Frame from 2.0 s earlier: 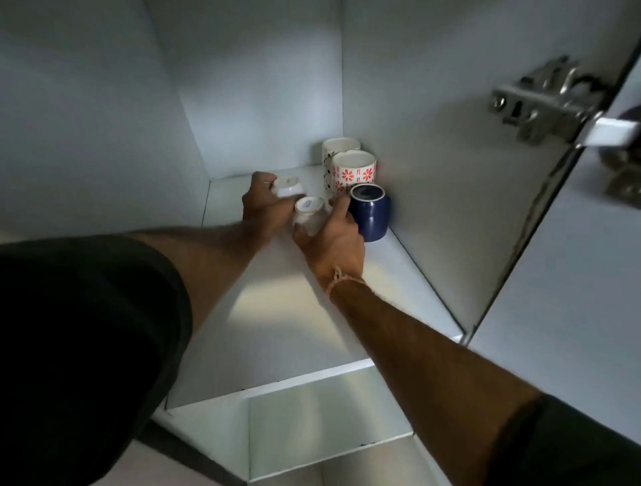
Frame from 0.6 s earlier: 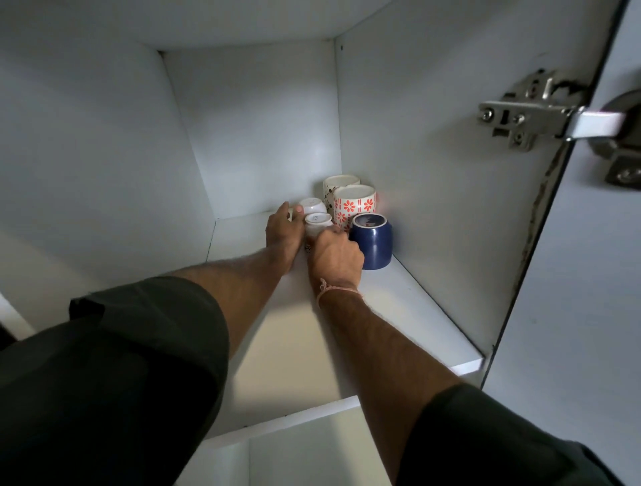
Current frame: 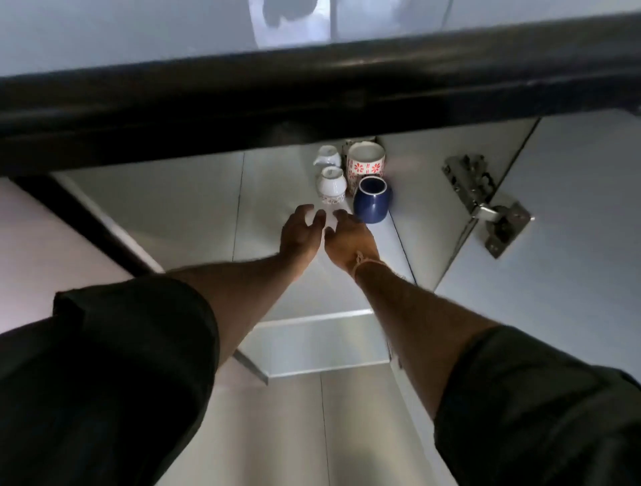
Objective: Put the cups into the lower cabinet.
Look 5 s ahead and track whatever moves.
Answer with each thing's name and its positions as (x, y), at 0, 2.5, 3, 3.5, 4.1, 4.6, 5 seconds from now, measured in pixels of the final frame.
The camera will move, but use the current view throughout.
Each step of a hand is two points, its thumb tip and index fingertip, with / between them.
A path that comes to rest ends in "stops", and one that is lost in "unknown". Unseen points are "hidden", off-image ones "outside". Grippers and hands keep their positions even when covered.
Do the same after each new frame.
white mug with tan base ring: hidden outside outside outside hidden (458, 387) (303, 284)
white mug with blue flower: hidden outside outside outside hidden hidden (369, 290)
right hand: (327, 226)/(334, 212) outside outside outside unknown

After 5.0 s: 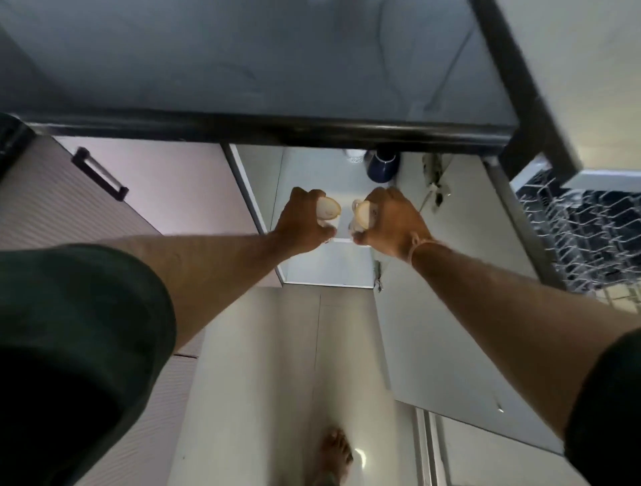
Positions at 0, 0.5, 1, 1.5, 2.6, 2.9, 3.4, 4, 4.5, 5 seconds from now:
white mug with tan base ring: (327, 210) (324, 183) (333, 170) (334, 161) hidden hidden (336, 158) stops
white mug with blue flower: (362, 217) (351, 196) (349, 178) (351, 171) (352, 165) (352, 163) (358, 162) stops
pink lower cabinet door: (461, 331) (461, 331) (461, 331) (461, 331) (461, 331) (461, 331) (461, 331) (461, 331) (461, 331) (476, 313)
left hand: (336, 234)/(323, 201) (327, 199)/(320, 170) (332, 183)/(325, 155) (334, 174)/(326, 152) unknown
right hand: (354, 238)/(369, 204) (349, 204)/(357, 184) (354, 185)/(358, 163) (358, 173)/(358, 153) (354, 168)/(360, 142) (354, 171)/(362, 143) (351, 188)/(363, 158) (360, 227)/(370, 195) (440, 311)/(445, 270) (553, 318)/(544, 286)

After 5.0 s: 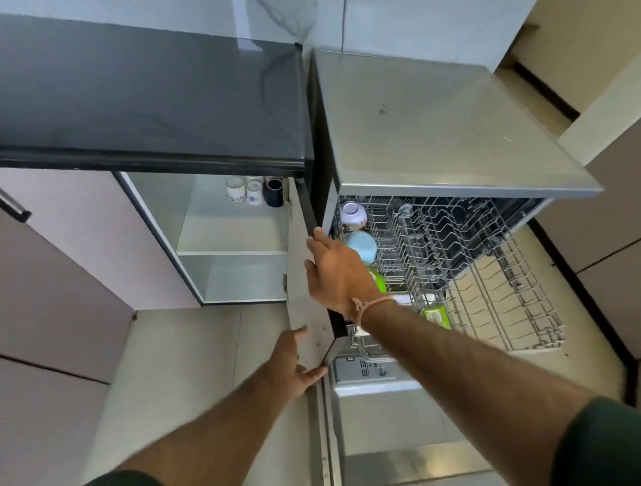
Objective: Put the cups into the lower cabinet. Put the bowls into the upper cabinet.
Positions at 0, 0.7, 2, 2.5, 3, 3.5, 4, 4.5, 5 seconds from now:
pink lower cabinet door: (311, 286) (234, 279) (221, 229) (156, 216) stops
left hand: (314, 328)/(308, 348) (162, 309)/(180, 303) (123, 212)/(143, 218) (17, 143)/(57, 170) unknown
right hand: (311, 266)/(314, 250) (225, 247)/(210, 219) (190, 223)/(162, 187) (89, 150)/(65, 124) unknown

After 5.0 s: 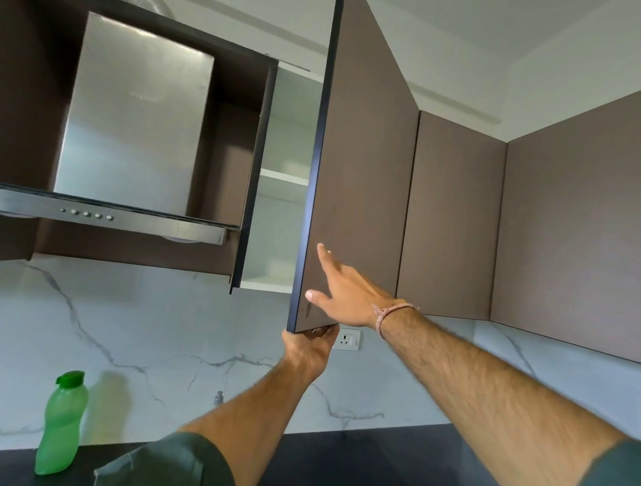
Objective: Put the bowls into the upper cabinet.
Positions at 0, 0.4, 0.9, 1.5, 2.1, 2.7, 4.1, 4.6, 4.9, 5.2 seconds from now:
brown upper cabinet door: (356, 180) (403, 183) (466, 200) (494, 229) (483, 253) (462, 232) stops
left hand: (298, 314)/(320, 304) (374, 348)/(372, 340) (473, 355)/(482, 344) (542, 363)/(539, 340) (548, 363)/(567, 373) outside unknown
right hand: (309, 290)/(320, 241) (374, 303)/(402, 246) (501, 326)/(547, 273) (582, 341)/(620, 297) (583, 376)/(610, 343) outside unknown

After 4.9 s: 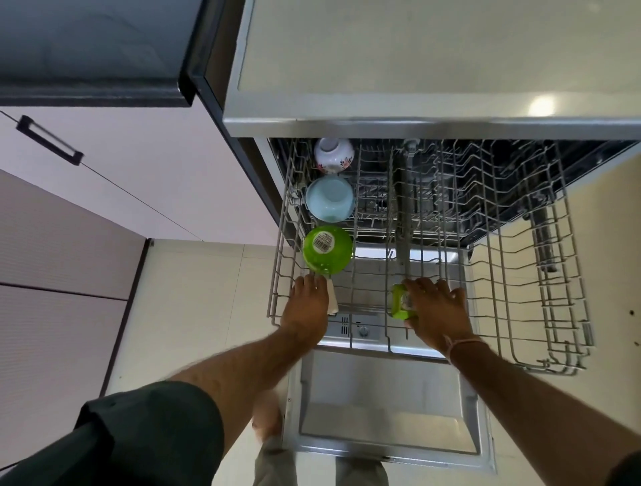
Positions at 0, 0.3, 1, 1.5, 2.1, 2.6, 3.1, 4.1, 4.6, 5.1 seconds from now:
cream square bowl: (329, 297) (331, 293) outside hidden hidden hidden hidden hidden hidden hidden
green square bowl: (403, 302) (401, 296) outside hidden hidden hidden hidden hidden hidden hidden
left hand: (319, 314)/(320, 275) (333, 317)/(324, 271) outside unknown
right hand: (408, 326)/(408, 285) (399, 314)/(400, 270) (37, 291)/(1, 197) unknown

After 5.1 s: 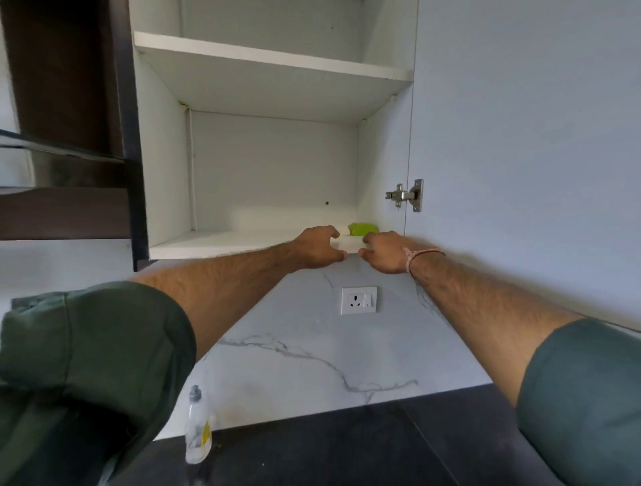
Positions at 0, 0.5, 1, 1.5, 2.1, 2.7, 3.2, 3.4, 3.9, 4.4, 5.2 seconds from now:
left hand: (346, 253)/(336, 231) (403, 373)/(392, 324) outside unknown
right hand: (361, 249)/(366, 244) (426, 349)/(436, 323) unknown

